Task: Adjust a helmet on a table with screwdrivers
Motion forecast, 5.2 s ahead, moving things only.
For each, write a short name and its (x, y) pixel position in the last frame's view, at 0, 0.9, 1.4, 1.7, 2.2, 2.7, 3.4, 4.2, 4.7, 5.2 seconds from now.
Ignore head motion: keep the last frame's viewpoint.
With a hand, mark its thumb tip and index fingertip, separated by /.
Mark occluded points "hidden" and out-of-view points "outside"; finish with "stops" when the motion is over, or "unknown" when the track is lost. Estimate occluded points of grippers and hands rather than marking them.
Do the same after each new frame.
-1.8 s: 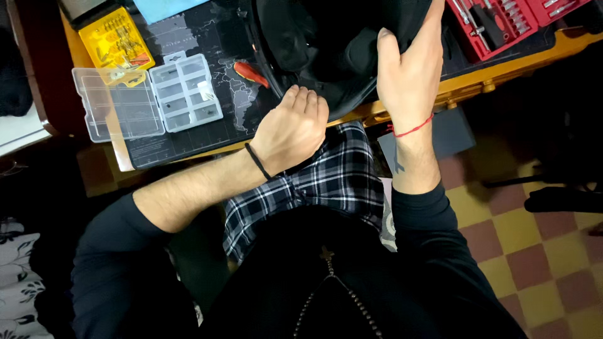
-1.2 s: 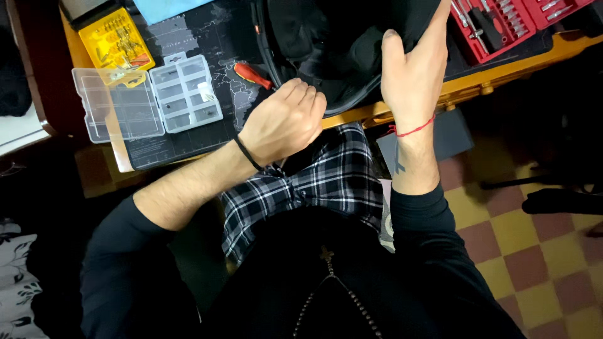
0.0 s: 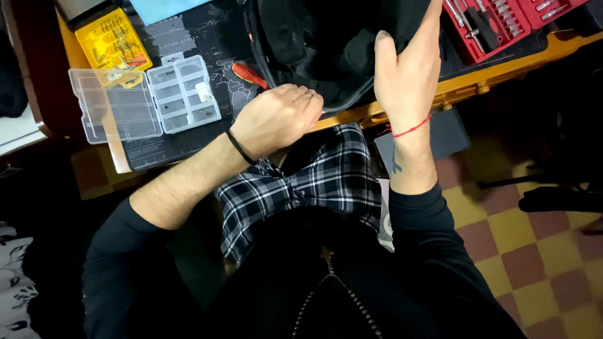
black and red motorcycle helmet: (335, 38) (338, 43) (339, 45) (339, 46) (339, 44) (340, 42) (362, 40) (359, 38) (352, 36) (349, 34)
left hand: (321, 105)/(308, 110) (318, 114)/(321, 96) (319, 128)/(320, 99) (318, 127)/(320, 102) (320, 117)/(306, 112) (318, 117)/(320, 104) (330, 120)/(335, 102) (319, 107)/(316, 105) (341, 98)/(324, 104) (339, 94)/(324, 100)
right hand: (386, 36)/outside (382, 41)/outside (383, 45)/outside (381, 48)/(438, 0) (384, 46)/outside (386, 41)/outside (403, 60)/(417, 27) (392, 60)/(414, 30) (380, 60)/(412, 28) (359, 58)/(490, 25)

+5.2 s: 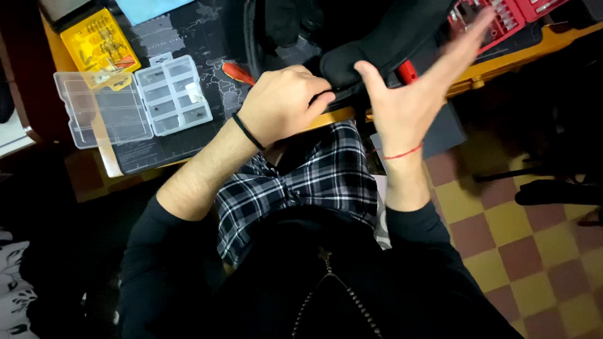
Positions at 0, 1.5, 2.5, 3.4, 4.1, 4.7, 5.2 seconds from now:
black and red motorcycle helmet: (339, 32) (361, 31) (363, 31) (368, 29) (372, 26) (357, 14) (350, 9)
left hand: (331, 94)/(315, 100) (319, 96)/(314, 90) (323, 90)/(316, 82) (323, 86)/(309, 98) (321, 85)/(325, 76) (293, 64)/(299, 64) (299, 80)/(282, 59)
right hand: (350, 57)/(481, 22) (347, 78)/(344, 45) (372, 67)/(354, 55) (365, 61)/(354, 64) (357, 71)/(348, 73) (361, 49)/(358, 65) (370, 44)/(356, 53)

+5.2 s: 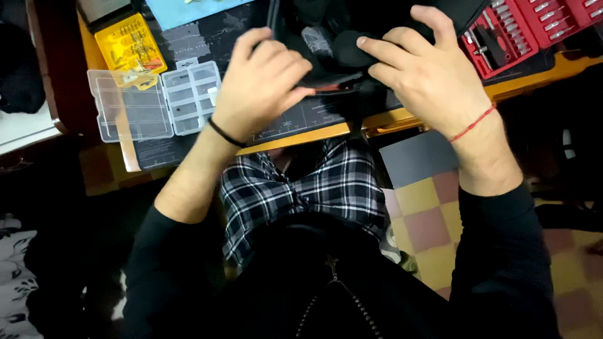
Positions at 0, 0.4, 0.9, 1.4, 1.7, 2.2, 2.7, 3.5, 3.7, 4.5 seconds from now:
black and red motorcycle helmet: (372, 26) (358, 31) (382, 33) (380, 33) (384, 34) (349, 29) (348, 28) (340, 28) stops
left hand: (319, 89)/(304, 69) (285, 37)/outside (308, 24)/outside (303, 31)/outside (324, 4)/(305, 0) (284, 26)/outside (286, 30)/outside (280, 32)/outside (279, 33)/outside (281, 32)/outside
right hand: (389, 59)/(375, 68) (412, 44)/(398, 57) (324, 117)/(335, 87) (305, 113)/(324, 77) (305, 94)/(315, 73) (328, 90)/(321, 84) (322, 85)/(319, 77) (344, 91)/(332, 80) (340, 79)/(332, 80) (342, 71)/(329, 72)

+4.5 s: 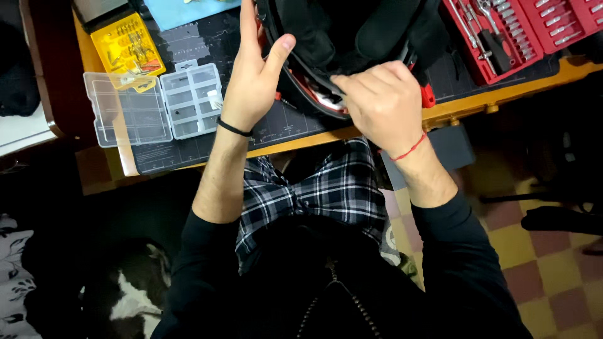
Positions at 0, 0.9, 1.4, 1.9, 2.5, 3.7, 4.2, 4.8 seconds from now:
black and red motorcycle helmet: (347, 34) (343, 35) (349, 37) (346, 35) (334, 33) (336, 19) (329, 16) (309, 30)
left hand: (286, 38)/outside (279, 39)/outside (278, 38)/outside (275, 36)/outside (265, 36)/outside (287, 18)/(274, 19) (287, 24)/(272, 30) (309, 55)/(283, 49)
right hand: (348, 79)/(334, 80) (346, 76)/(330, 84) (348, 81)/(329, 86) (336, 78)/(328, 80) (331, 72)/(316, 76) (355, 66)/(335, 65) (343, 76)/(328, 80) (336, 119)/(328, 106)

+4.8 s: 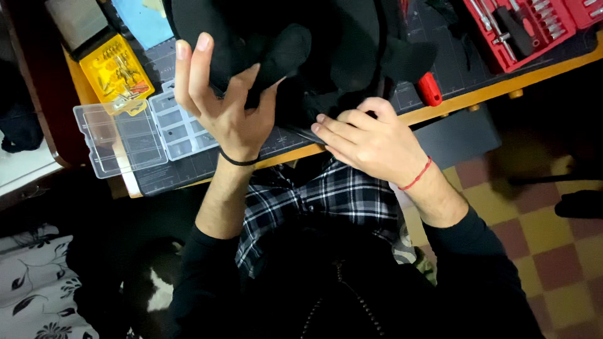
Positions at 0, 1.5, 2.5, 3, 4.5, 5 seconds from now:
black and red motorcycle helmet: (281, 43) (320, 35) (309, 22) (332, 33) (308, 39) (317, 44)
red-handled flat-blade tool: (428, 85) (428, 85) (428, 85) (428, 85) (434, 92) (550, 161)
left hand: (283, 72)/(255, 68) (311, 92)/(288, 100) (302, 88)/(289, 86) (303, 72)/(297, 89) (293, 81)/(278, 91) (298, 87)/(290, 103)
right hand: (323, 135)/(313, 122) (370, 123)/(361, 116) (363, 123)/(356, 110) (330, 130)/(333, 123) (423, 86)/(437, 68) (563, 175)/(582, 158)

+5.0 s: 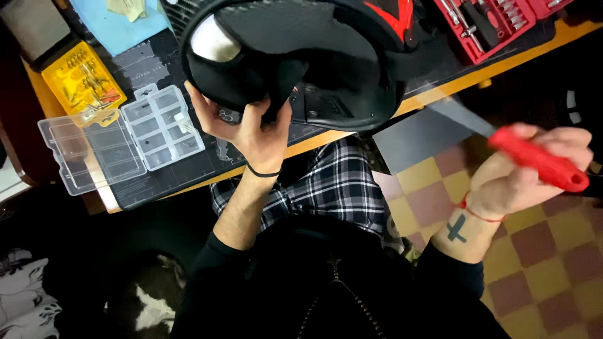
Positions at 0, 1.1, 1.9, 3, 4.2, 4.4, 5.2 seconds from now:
black and red motorcycle helmet: (294, 47) (313, 41) (312, 32) (306, 34) (288, 58) (305, 62) (307, 66)
red-handled flat-blade tool: (520, 150) (381, 63) (378, 60) (375, 78) (405, 81) stops
left hand: (277, 90)/(270, 107) (300, 92)/(285, 106) (298, 95)/(287, 91) (289, 88)/(272, 89) (268, 85)/(253, 87) (275, 84)/(261, 85) (256, 71)/(226, 65)
right hand: (532, 162)/(548, 145) (381, 72)/(428, 50) (374, 66)/(426, 43) (361, 78)/(419, 62) (444, 90)/(443, 87) (420, 138)/(411, 140) (242, 169)/(228, 158)

